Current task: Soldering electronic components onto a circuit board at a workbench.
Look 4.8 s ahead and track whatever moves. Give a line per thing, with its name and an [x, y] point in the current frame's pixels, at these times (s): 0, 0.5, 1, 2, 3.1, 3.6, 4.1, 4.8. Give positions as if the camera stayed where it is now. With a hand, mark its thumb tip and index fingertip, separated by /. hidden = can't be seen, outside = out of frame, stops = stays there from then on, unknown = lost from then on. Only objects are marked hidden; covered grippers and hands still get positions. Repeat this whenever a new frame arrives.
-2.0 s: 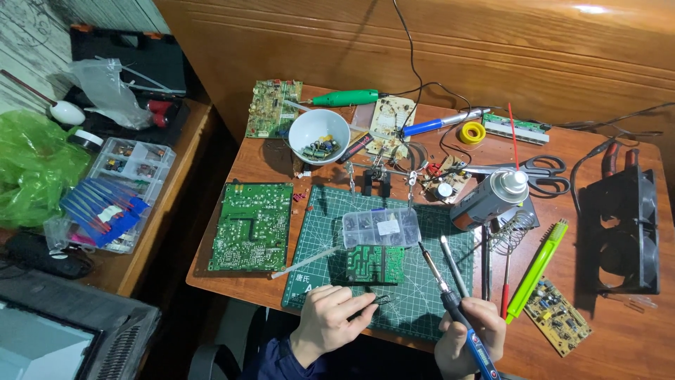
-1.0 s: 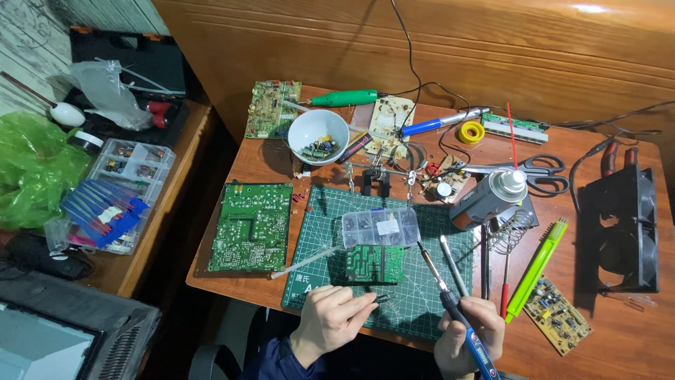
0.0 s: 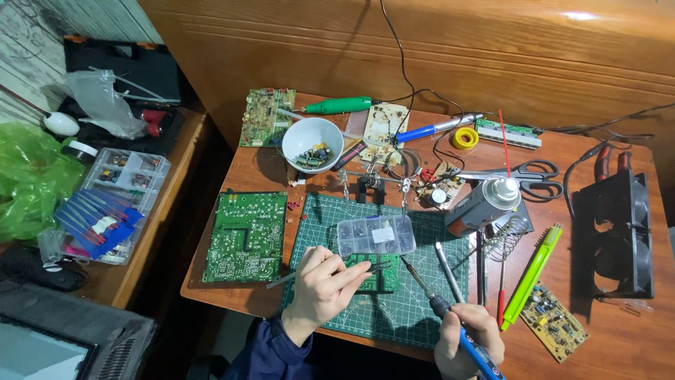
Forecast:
black tweezers: [369, 269] [369, 270] [371, 270] [369, 270] [368, 269] [370, 270] [356, 266] [354, 268]
left hand: [371, 274]/[369, 264] [373, 273]/[371, 265] [373, 273]/[371, 265] [372, 272]/[369, 264] [371, 271]/[368, 264] [373, 273]/[370, 265] [364, 267]/[359, 260] [362, 270]/[352, 266]
right hand: [453, 312]/[455, 313] [446, 312]/[446, 317] [440, 310]/[439, 318] stops

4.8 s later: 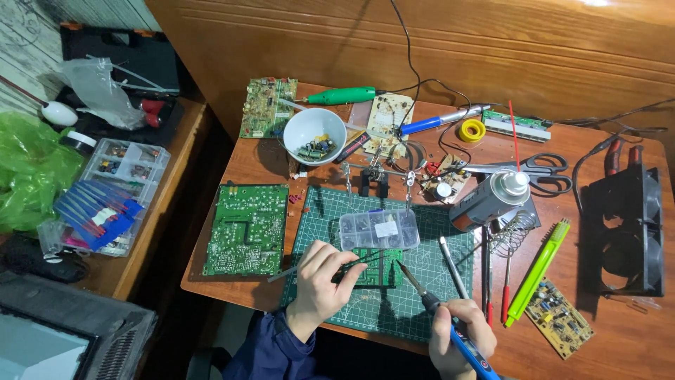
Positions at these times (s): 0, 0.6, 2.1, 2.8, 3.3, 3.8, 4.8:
left hand: [365, 266]/[355, 261] [364, 265]/[354, 262] [362, 264]/[352, 261] [361, 263]/[352, 260] [361, 263]/[351, 260] [373, 271]/[341, 270] [371, 273]/[344, 277]

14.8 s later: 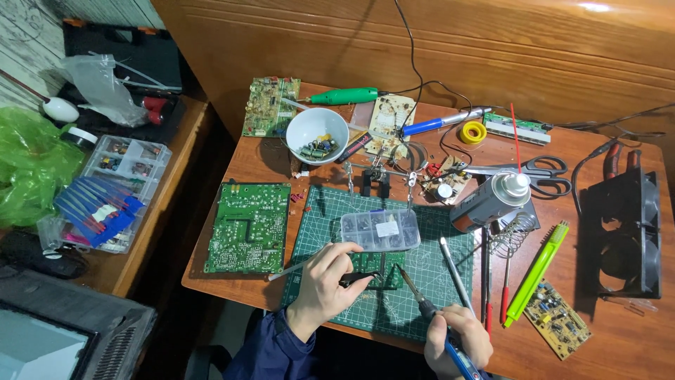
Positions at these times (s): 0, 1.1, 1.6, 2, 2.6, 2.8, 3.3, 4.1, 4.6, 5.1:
blue soldering iron with black collar: [431, 312] [430, 312] [432, 314] [436, 316] [436, 330] [439, 331] [441, 332] [437, 334] stops
right hand: [438, 314]/[437, 317] [439, 313]/[436, 319] [443, 314]/[439, 320] [446, 318]/[441, 324] [448, 327]/[446, 341] [455, 331]/[449, 337] [459, 331]/[454, 338] [454, 330]/[448, 344] [444, 323]/[443, 344] [445, 325]/[443, 344]

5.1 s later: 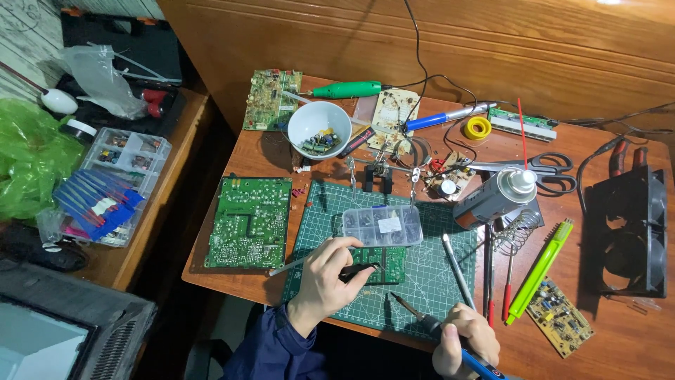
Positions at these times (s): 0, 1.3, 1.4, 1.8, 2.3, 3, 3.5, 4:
blue soldering iron with black collar: [436, 328] [437, 310] stops
right hand: [448, 322]/[446, 341] [450, 315]/[448, 310] [448, 314]/[447, 310] [450, 315]/[448, 314] stops

